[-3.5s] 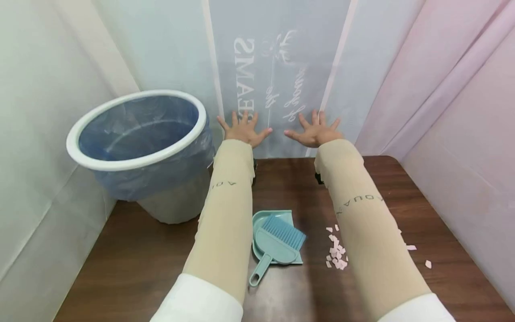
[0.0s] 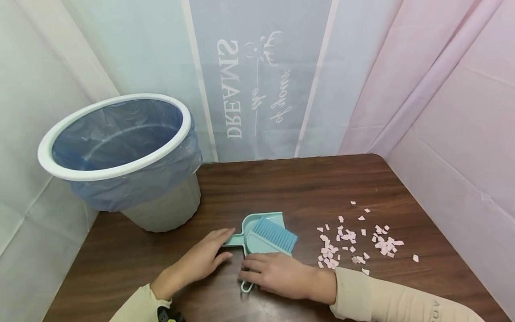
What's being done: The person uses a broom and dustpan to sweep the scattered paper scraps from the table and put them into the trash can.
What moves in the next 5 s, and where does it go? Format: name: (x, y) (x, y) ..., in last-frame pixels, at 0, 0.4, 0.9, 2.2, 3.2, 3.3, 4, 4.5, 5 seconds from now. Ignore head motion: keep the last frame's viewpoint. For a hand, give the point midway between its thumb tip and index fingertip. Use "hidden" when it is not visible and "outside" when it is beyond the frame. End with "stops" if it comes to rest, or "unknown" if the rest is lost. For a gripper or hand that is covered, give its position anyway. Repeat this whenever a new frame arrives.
teal hand brush: (270, 243) (270, 242) (268, 239) (279, 215) (328, 211) (333, 214) (340, 242) (323, 234) (317, 207)
pile of pink paper scraps: (328, 252) (328, 252) (328, 252) (328, 252) (328, 252) (328, 252) (326, 248) (317, 245) (314, 244)
right hand: (251, 283) (253, 283) (255, 270) (286, 206) (342, 194) (348, 196) (349, 221) (333, 214) (329, 199)

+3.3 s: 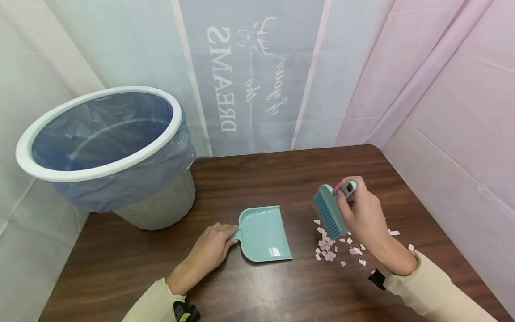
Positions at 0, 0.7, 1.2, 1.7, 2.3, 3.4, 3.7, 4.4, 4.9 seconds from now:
teal hand brush: (332, 209) (340, 238) (322, 230) (315, 203) (310, 206) (325, 242) (322, 235) (325, 211) (325, 214)
pile of pink paper scraps: (326, 247) (325, 245) (315, 240) (312, 239) (313, 239) (310, 232) (308, 227) (310, 231) (310, 231)
right hand: (347, 190) (347, 215) (331, 208) (327, 193) (323, 203) (332, 226) (330, 220) (338, 194) (335, 207)

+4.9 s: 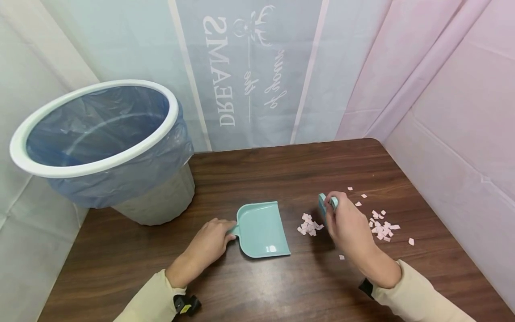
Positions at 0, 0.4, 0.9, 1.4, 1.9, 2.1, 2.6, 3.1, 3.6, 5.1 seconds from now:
teal hand brush: (323, 208) (317, 209) (306, 211) (293, 213) (284, 224) (279, 225) (283, 215) (281, 217) (284, 219) (311, 222)
pile of pink paper scraps: (309, 226) (308, 226) (301, 227) (290, 229) (279, 230) (272, 233) (266, 235) stops
right hand: (334, 202) (326, 204) (316, 203) (301, 204) (290, 204) (286, 204) (295, 196) (292, 199) (294, 197) (330, 198)

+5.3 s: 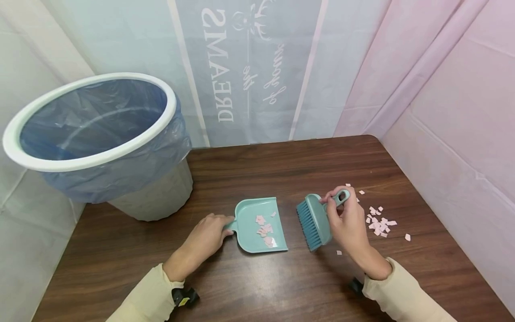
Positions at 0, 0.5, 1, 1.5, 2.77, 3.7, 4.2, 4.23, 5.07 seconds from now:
teal dustpan: (257, 225) (258, 226) (259, 227) (249, 217) (185, 156) hidden hidden hidden (73, 97)
pile of pink paper scraps: (265, 231) (265, 231) (266, 233) (258, 224) (204, 162) hidden hidden hidden (115, 134)
left hand: (237, 228) (236, 228) (236, 228) (224, 219) (125, 160) unknown

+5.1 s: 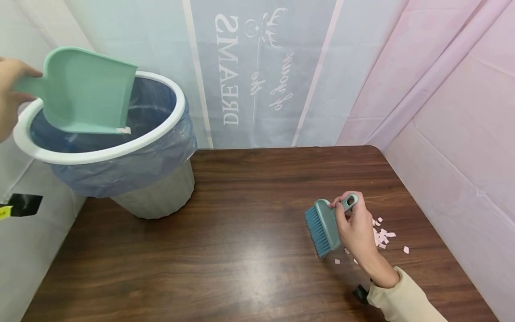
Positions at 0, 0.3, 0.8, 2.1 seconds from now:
teal dustpan: (85, 92) (86, 91) (84, 81) hidden
left hand: (32, 79) (29, 76) (23, 69) unknown

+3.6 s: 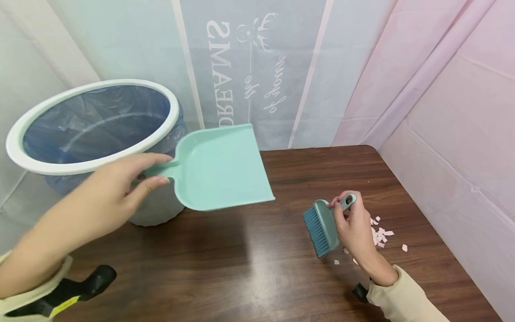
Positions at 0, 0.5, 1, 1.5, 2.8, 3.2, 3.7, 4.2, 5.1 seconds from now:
teal hand brush: (323, 226) (324, 226) (324, 226) (324, 227) (328, 223) (350, 215) (370, 222) (358, 233) (330, 234)
teal dustpan: (219, 168) (242, 200) (248, 224) (251, 243) stops
pile of pink paper scraps: hidden hidden hidden hidden (347, 244) (347, 244) (347, 244) (343, 236) (322, 238)
left hand: (176, 174) (208, 202) (218, 226) (225, 245) stops
right hand: (343, 202) (344, 202) (344, 202) (344, 202) (351, 198) (378, 191) (391, 200) (370, 211) (342, 212)

